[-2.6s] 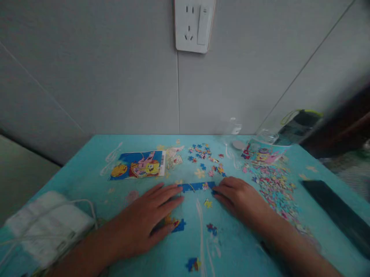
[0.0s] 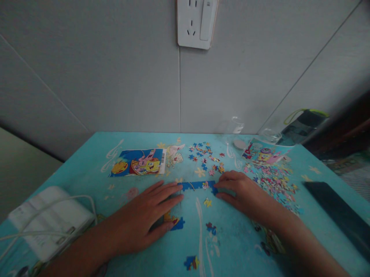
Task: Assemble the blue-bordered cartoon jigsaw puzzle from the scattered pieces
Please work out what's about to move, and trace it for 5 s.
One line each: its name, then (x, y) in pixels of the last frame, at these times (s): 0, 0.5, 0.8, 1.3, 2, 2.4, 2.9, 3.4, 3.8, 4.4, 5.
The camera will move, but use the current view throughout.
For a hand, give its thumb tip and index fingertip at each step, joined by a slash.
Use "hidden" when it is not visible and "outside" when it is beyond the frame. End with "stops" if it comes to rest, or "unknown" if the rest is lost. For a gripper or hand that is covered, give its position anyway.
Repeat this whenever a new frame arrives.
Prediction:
blue and yellow puzzle piece: (191, 263) (191, 263) (191, 263) (191, 263) (191, 263) (191, 263) (190, 266) (201, 211) (212, 204) (217, 197) (217, 199)
right hand: (218, 194)/(213, 190) (218, 194)/(215, 194) (219, 195)/(217, 196) (215, 207)/(213, 207) (211, 233)/(211, 226) (210, 237)/(208, 232) outside/(193, 270) (203, 213)/(197, 211) (207, 198)/(202, 191) (215, 196)/(215, 199) (217, 199)/(216, 197)

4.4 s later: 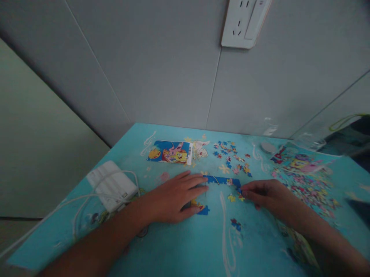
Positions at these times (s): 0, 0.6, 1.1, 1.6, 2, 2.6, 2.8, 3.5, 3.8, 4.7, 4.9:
yellow puzzle piece: (232, 199) (232, 199) (232, 199) (232, 199) (232, 199) (232, 199) (232, 199) (233, 200) (236, 194) (244, 189) (244, 193)
right hand: (241, 193)/(239, 196) (242, 196)/(240, 195) (242, 196)/(239, 192) (243, 197)/(239, 191) (243, 192)/(242, 191) (241, 193)/(244, 194) (238, 192)/(238, 192) (233, 203)/(233, 201) (238, 197)/(228, 192) (245, 187)/(243, 187) (246, 191)/(243, 193)

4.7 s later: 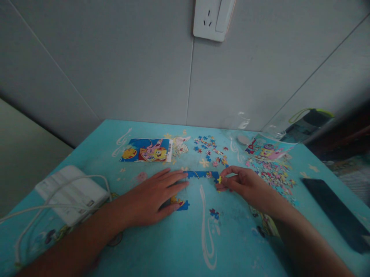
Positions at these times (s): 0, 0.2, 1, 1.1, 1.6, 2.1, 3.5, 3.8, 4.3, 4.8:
yellow puzzle piece: (220, 180) (220, 184) (220, 195) (220, 195) (219, 193) (220, 196) (219, 193) (219, 194) hidden hidden
right hand: (222, 178)/(220, 179) (222, 182)/(220, 184) (224, 187)/(224, 189) (225, 187)/(224, 189) (220, 192)/(222, 192) (219, 191)/(223, 194) (220, 190)/(228, 197) (219, 188)/(227, 196) (220, 220)/(212, 213) (220, 220)/(215, 214)

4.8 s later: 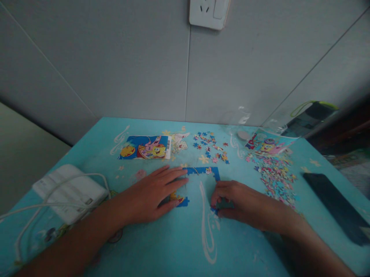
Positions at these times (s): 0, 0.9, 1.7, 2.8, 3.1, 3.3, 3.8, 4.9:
blue and red puzzle piece: (214, 209) (200, 198) (193, 200) (193, 199) (193, 199) (193, 198) (188, 201) (191, 200)
right hand: (220, 215)/(215, 210) (200, 204)/(197, 197) (196, 206)/(194, 201) (193, 207)/(189, 199) (195, 205)/(192, 200) (195, 205)/(192, 201) (189, 206)/(185, 202) (190, 203)/(190, 203)

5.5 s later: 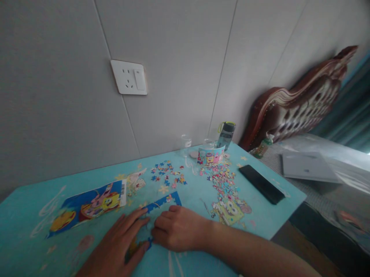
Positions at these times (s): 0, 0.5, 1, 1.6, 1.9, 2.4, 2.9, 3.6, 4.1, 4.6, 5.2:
orange puzzle piece: hidden hidden hidden hidden hidden hidden hidden (178, 179) (180, 179) (182, 180) (187, 178)
right hand: (158, 239)/(163, 235) (159, 267)/(166, 258) (157, 272)/(165, 259) (159, 264)/(169, 257) (162, 231)/(158, 225) (162, 222)/(158, 206) (162, 221)/(158, 206) (164, 219)/(158, 206) (184, 183)/(182, 179) (186, 179)/(184, 181) (190, 176)/(189, 178)

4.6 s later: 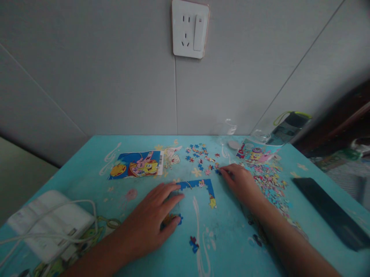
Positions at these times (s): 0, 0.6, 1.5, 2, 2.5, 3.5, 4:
right hand: (222, 171)/(219, 171) (228, 168)/(225, 170) (234, 166)/(230, 165) (232, 168)/(227, 166) (230, 168)/(226, 167) (228, 169)/(224, 169) (220, 158)/(221, 155)

